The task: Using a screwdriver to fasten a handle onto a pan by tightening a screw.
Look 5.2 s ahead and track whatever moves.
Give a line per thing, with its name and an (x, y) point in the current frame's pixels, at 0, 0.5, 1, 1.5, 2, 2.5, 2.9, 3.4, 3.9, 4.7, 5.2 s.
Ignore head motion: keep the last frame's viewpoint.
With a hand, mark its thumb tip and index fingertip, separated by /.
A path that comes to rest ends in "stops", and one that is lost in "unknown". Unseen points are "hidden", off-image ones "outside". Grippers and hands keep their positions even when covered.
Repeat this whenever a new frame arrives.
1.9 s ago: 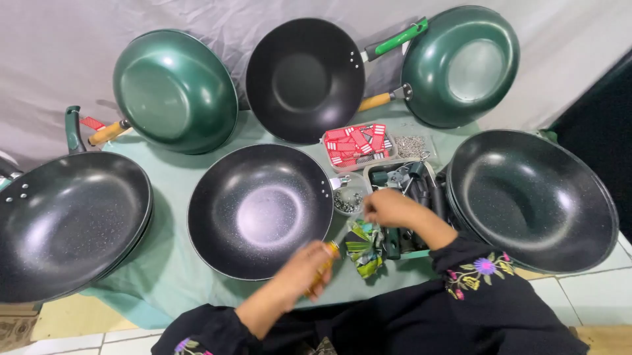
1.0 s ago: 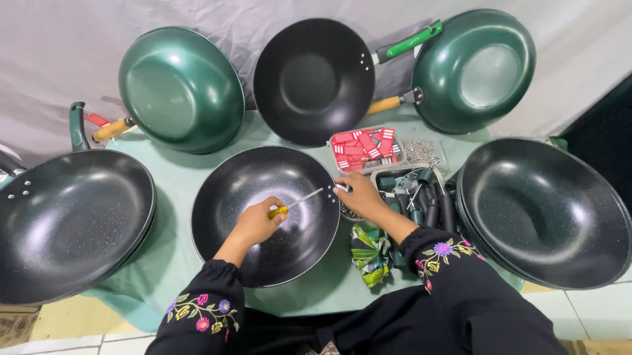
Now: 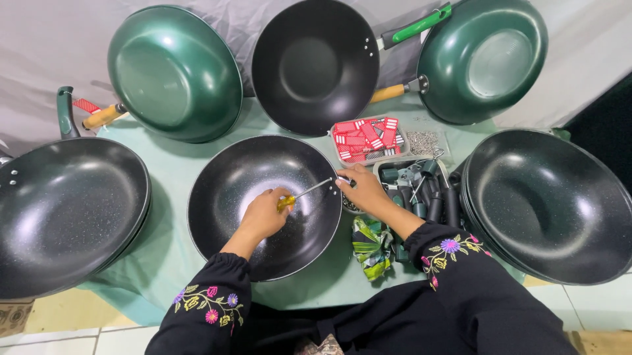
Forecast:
left hand: (288, 209)/(287, 196) (282, 207)/(279, 196) (281, 206)/(275, 195) (281, 203)/(273, 196) (280, 206)/(274, 190) (282, 199)/(275, 201) (284, 206)/(275, 199) (284, 208)/(276, 190) (286, 199)/(281, 200) stops

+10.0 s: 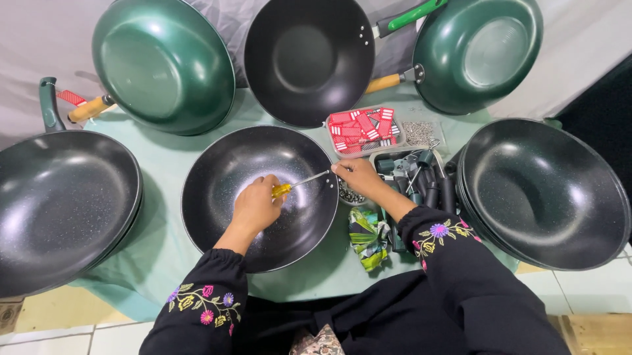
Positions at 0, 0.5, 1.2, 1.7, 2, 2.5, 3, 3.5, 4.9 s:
left hand: (280, 200)/(275, 187) (280, 200)/(276, 187) (280, 188)/(278, 188) (284, 192)/(278, 194) (288, 201)/(279, 188) (293, 196)/(282, 189) (289, 194)/(282, 197) (289, 198)/(281, 194) (281, 197)/(277, 194)

